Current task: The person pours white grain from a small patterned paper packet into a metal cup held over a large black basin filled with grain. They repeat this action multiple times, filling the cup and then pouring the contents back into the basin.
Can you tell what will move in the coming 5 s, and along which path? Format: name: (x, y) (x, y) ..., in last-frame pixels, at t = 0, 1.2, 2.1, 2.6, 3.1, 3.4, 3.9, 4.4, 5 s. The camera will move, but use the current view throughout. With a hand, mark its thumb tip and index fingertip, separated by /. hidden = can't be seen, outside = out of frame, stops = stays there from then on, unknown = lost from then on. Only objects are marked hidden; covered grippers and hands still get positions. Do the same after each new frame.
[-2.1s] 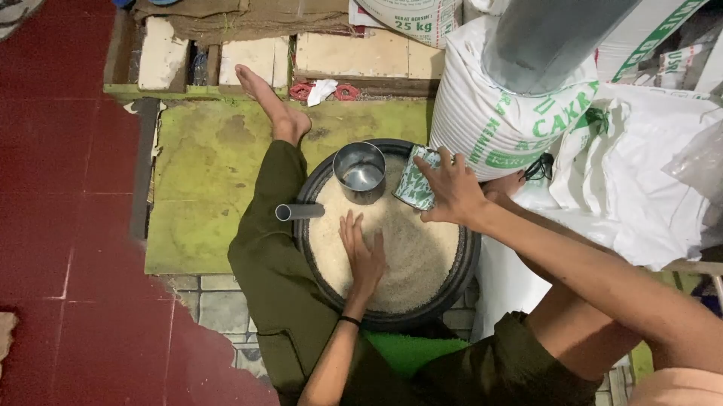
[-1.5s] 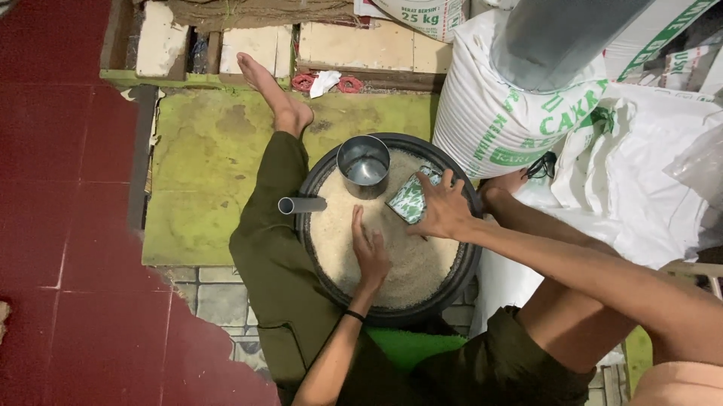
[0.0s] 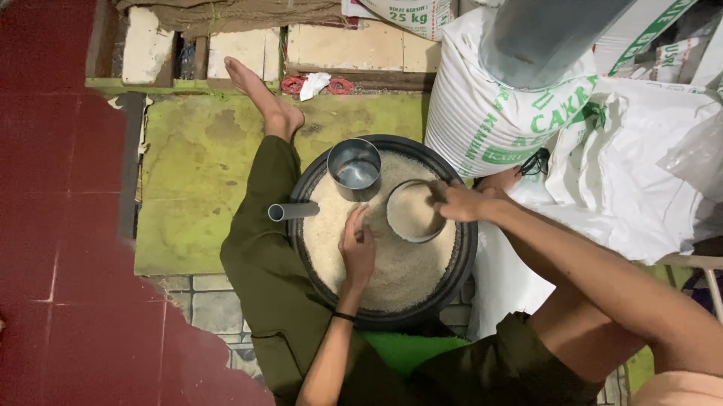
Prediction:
green-and-white patterned mug: (416, 211) (423, 197) (406, 182) (404, 179) stops
metal measuring cup: (355, 168) (366, 207) (366, 206) (370, 207) stops
left hand: (366, 225)/(361, 205) (350, 215)/(349, 184) (343, 205)/(349, 188) (347, 207)/(347, 190) (348, 209)/(348, 192) (348, 209)/(347, 192) (349, 210)/(346, 195) stops
right hand: (434, 208)/(435, 180) (446, 181)/(454, 183) (401, 191)/(396, 148) (392, 194)/(386, 150) (390, 197)/(384, 152) stops

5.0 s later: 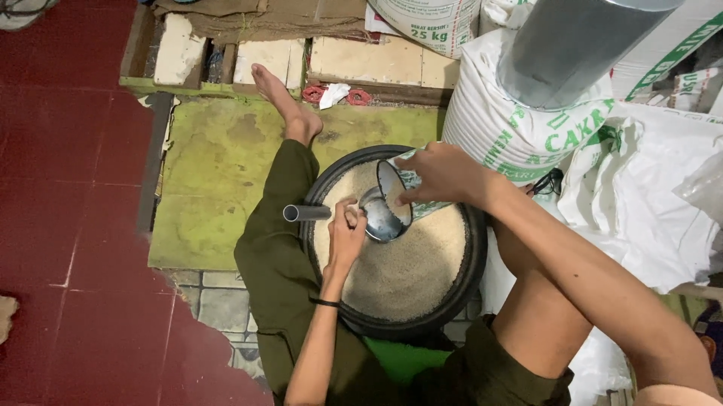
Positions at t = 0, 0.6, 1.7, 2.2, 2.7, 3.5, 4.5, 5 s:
left hand: (360, 214)/(354, 200) (359, 214)/(356, 203) (360, 224)/(369, 240) stops

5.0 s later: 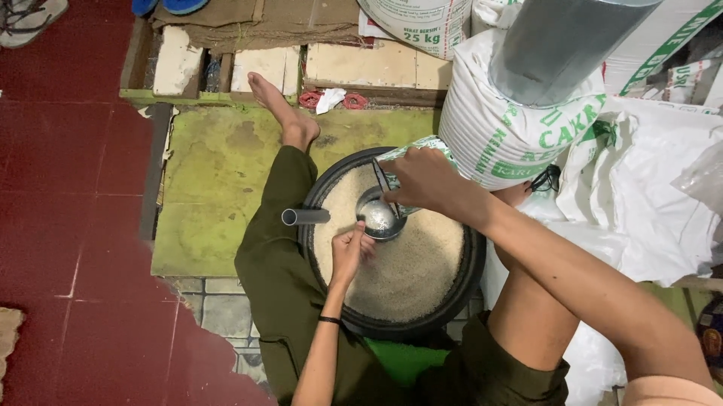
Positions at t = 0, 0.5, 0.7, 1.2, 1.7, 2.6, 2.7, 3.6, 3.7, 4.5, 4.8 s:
green-and-white patterned mug: (415, 177) (415, 179) (415, 179) (421, 178) (421, 178) (428, 181) stops

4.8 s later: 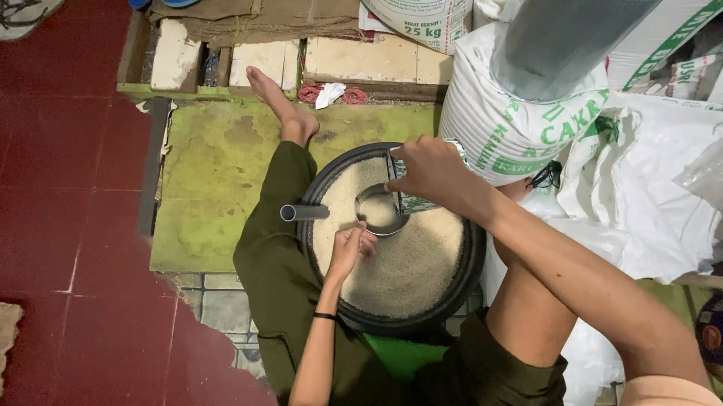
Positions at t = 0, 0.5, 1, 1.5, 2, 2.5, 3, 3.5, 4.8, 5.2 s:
left hand: (362, 224)/(374, 241) (366, 224)/(376, 242) (359, 220)/(371, 239) (360, 218)/(368, 238) (363, 228)/(371, 243) (357, 221)/(364, 240) (362, 222)/(368, 239) (356, 218)/(360, 239) stops
right hand: (389, 193)/(394, 157) (390, 191)/(400, 161) (393, 192)/(399, 156) (395, 193)/(401, 158) (396, 190)/(400, 155) (393, 193)/(404, 166) (394, 192)/(407, 165) (393, 193)/(401, 164) stops

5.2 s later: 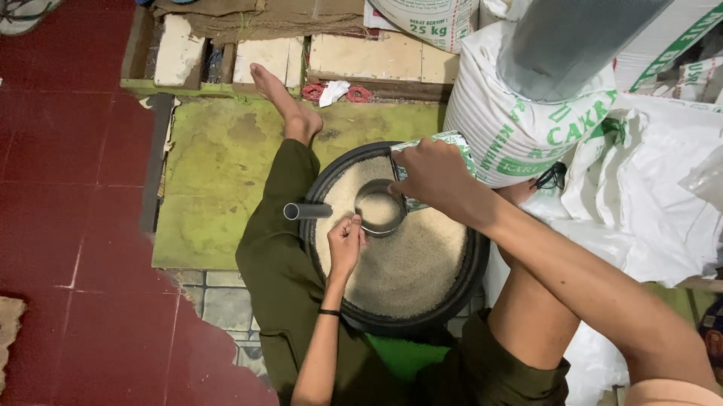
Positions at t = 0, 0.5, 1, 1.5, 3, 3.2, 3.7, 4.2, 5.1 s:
left hand: (357, 216)/(361, 234) (357, 215)/(360, 234) (356, 216)/(361, 233) (364, 220)/(357, 231) (377, 224)/(353, 198) (364, 217)/(353, 189) (362, 216)/(353, 188) (364, 214)/(356, 184) (365, 218)/(354, 191)
right hand: (392, 194)/(404, 164) (389, 192)/(392, 159) (389, 195)/(394, 163) (385, 197)/(382, 164) stops

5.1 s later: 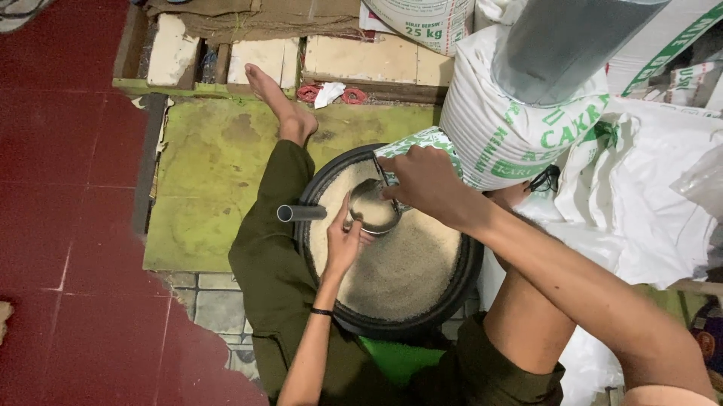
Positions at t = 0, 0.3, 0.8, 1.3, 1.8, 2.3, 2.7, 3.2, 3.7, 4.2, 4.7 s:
left hand: (359, 221)/(349, 193) (366, 226)/(347, 200) (361, 223)/(349, 193) (359, 219)/(346, 191) (366, 220)/(348, 196) (366, 223)/(348, 198) (364, 220)/(346, 198) (367, 222)/(349, 200) (370, 225)/(348, 201) (376, 227)/(350, 203) (377, 225)/(351, 201)

